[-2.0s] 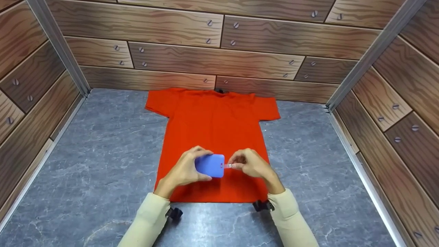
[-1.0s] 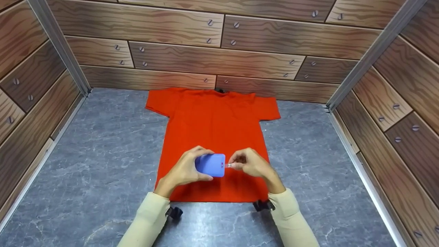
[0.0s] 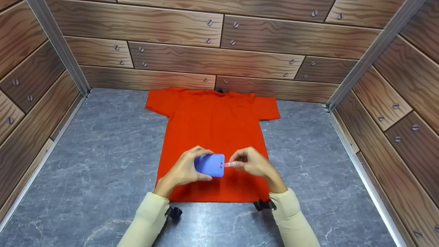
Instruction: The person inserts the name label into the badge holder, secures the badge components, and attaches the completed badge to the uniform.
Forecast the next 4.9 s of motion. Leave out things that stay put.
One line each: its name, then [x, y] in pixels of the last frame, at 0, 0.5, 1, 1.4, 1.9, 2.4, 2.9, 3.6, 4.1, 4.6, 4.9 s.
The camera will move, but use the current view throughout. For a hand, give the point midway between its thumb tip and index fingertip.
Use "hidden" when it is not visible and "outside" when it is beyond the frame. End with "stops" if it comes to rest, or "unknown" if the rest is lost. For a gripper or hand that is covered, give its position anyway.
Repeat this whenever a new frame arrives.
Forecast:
blue badge holder: [210, 165] [209, 164] [210, 161] [212, 161] [215, 166] [215, 170] [215, 174] [212, 177] [213, 175] [209, 175] [207, 178]
metal badge clip with clear strap: [228, 165] [226, 164] [224, 159] [223, 159] [223, 161] [221, 164] stops
right hand: [236, 167] [234, 167] [233, 162] [233, 161] [232, 162] [229, 165] [227, 167] stops

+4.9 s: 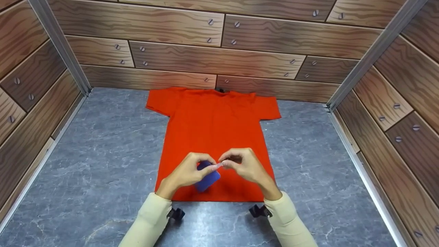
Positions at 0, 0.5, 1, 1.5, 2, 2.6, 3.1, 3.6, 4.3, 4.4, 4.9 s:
blue badge holder: [207, 177] [207, 177] [206, 177] [206, 173] [205, 172] [205, 172] [205, 175] [202, 181] [220, 183] [224, 184] [222, 180]

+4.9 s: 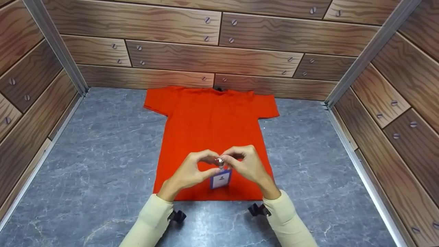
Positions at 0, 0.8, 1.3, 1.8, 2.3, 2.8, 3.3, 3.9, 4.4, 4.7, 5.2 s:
blue badge holder: [221, 179] [219, 180] [217, 179] [215, 179] [214, 180] [216, 182] [218, 183] [212, 182] stops
left hand: [229, 168] [227, 166] [228, 168] [227, 167] [226, 166] [226, 165] [225, 161] stops

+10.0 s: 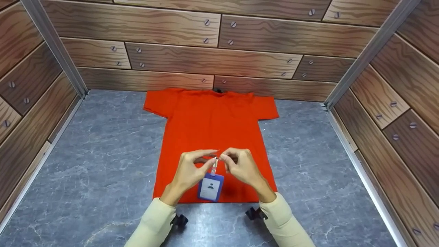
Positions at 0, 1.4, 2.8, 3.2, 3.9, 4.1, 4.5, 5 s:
blue badge holder: [211, 187] [212, 183] [215, 148] [219, 143] [222, 140] stops
metal badge clip with clear strap: [215, 162] [216, 158] [217, 124] [222, 120] [225, 120] [226, 121] stops
left hand: [225, 159] [222, 153] [223, 120] [228, 116] [230, 116] [230, 118] stops
right hand: [226, 161] [226, 156] [244, 123] [240, 120] [239, 118] [240, 120] stops

